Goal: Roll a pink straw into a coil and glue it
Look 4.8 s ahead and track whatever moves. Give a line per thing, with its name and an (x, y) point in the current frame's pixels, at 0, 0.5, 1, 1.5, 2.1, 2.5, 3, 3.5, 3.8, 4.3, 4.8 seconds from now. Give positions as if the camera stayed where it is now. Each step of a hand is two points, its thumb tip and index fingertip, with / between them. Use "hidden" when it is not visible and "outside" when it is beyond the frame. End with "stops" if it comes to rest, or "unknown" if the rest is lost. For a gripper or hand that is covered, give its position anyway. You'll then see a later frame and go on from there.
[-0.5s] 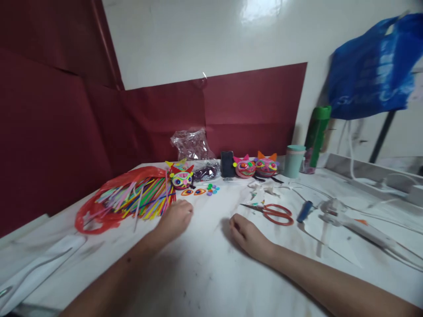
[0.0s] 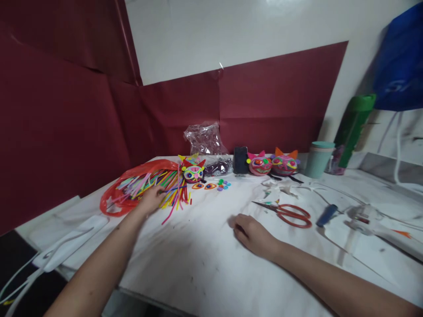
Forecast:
left hand: (164, 195)/(165, 192) (160, 191)/(162, 190) (175, 197)/(182, 195) (183, 196)/(183, 197) (182, 201)/(181, 197) (179, 196)/(177, 194) (168, 197)/(168, 194) (138, 197)/(134, 197) (136, 196)/(136, 199) (137, 188)/(138, 189) (139, 193)/(140, 192)

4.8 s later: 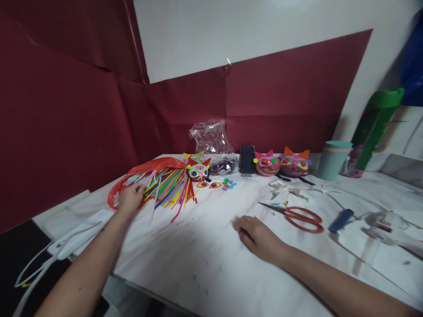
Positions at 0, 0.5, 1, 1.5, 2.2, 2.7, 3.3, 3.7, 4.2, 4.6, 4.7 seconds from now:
light pink pipe cleaner: (157, 195) hidden hidden hidden hidden (227, 203) (217, 204) (158, 175) (171, 186) stops
hot pink pipe cleaner: (181, 206) (181, 206) (181, 206) (181, 206) (181, 206) (181, 206) (181, 206) (181, 206) (185, 216) (234, 220) (235, 212)
left hand: (144, 189)/(146, 188) (159, 192)/(158, 189) (164, 196)/(163, 192) (163, 192)/(162, 189) (176, 192)/(175, 190) (230, 221)/(227, 225) (218, 201)/(220, 205) (171, 192)/(169, 194) (189, 213)/(193, 213) (234, 243)/(246, 247) (237, 243)/(249, 248)
right hand: (243, 233)/(239, 235) (244, 233)/(239, 236) (244, 233)/(240, 236) (244, 233)/(239, 236) (244, 233)/(239, 236) (241, 221)/(236, 222) (233, 232)/(240, 245) (232, 235)/(237, 243) (234, 236)/(234, 240) (238, 224)/(234, 222) (239, 221)/(238, 220)

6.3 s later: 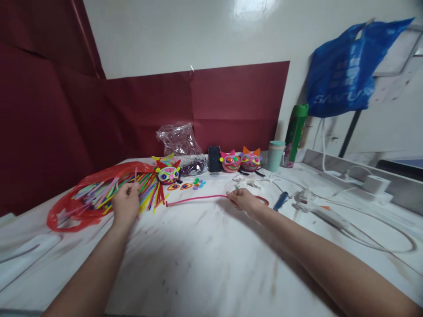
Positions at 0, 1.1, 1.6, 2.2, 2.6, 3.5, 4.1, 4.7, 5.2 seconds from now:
hot pink pipe cleaner: (197, 198) (183, 189) (190, 195) (204, 209) (213, 219) (187, 248) (177, 261) (193, 255) (147, 162)
hot pink pipe cleaner: hidden hidden hidden (185, 193) (214, 205) (191, 255) (183, 274) (191, 263) (151, 159)
right hand: (225, 194)/(233, 205) (213, 207)/(213, 205) (213, 209)/(213, 210) (209, 215)/(207, 220) (211, 205)/(218, 215) (222, 198)/(209, 183) (216, 205)/(206, 190) (214, 201)/(216, 204) (212, 207)/(214, 213)

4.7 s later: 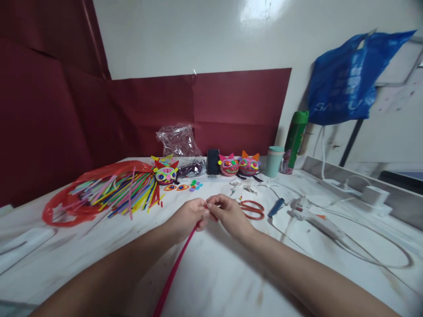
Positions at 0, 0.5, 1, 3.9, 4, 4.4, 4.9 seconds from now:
hot pink pipe cleaner: (180, 255) (143, 161) (131, 175) hidden hidden hidden hidden
hot pink pipe cleaner: (178, 263) (147, 158) (136, 175) hidden hidden hidden hidden
cat head ornament with red ears: (166, 174) (166, 174) (166, 174) (153, 150) (150, 148) (124, 146) (122, 143)
left hand: (211, 209)/(208, 209) (168, 192)/(166, 197) (145, 194)/(151, 194) (147, 158)/(145, 155) (144, 156)/(142, 153) (121, 150)/(120, 154) (122, 147)/(117, 154)
right hand: (205, 203)/(208, 206) (204, 209)/(206, 215) (202, 215)/(206, 220) (205, 219)/(207, 225) (204, 218)/(207, 224) (157, 181)/(158, 180) unknown

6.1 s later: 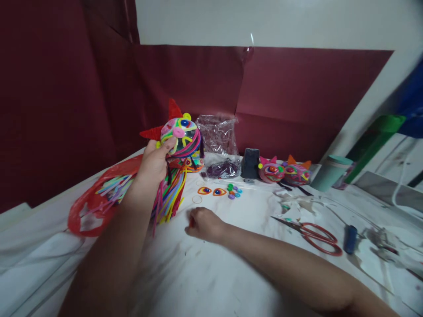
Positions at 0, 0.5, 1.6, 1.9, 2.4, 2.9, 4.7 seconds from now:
cat head ornament with red ears: (180, 138) (182, 139) (192, 174) (195, 169) (193, 170) (192, 173) (192, 173)
left hand: (176, 139)/(167, 142) (177, 142)/(169, 142) (194, 174)/(185, 172) (197, 172)/(183, 160) (193, 177)/(193, 163) unknown
right hand: (187, 231)/(192, 228) (188, 231)/(190, 219) (263, 255)/(257, 248) (267, 253)/(262, 249) (270, 254)/(263, 249) (280, 240)/(283, 251) (271, 254)/(270, 257)

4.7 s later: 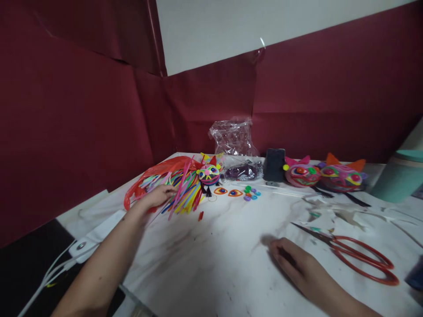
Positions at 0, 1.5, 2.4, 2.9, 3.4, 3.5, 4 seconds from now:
left hand: (173, 187)/(172, 187) (178, 201)/(179, 198) (172, 206)/(174, 211) (173, 204)/(173, 209) (172, 202)/(172, 208) (172, 202)/(171, 207) (174, 204)/(175, 208)
right hand: (275, 255)/(275, 258) (270, 249)/(270, 254) (180, 202)/(180, 203) (179, 201)/(178, 201) (171, 223)/(172, 224) (171, 225)/(171, 227) (184, 190)/(183, 194)

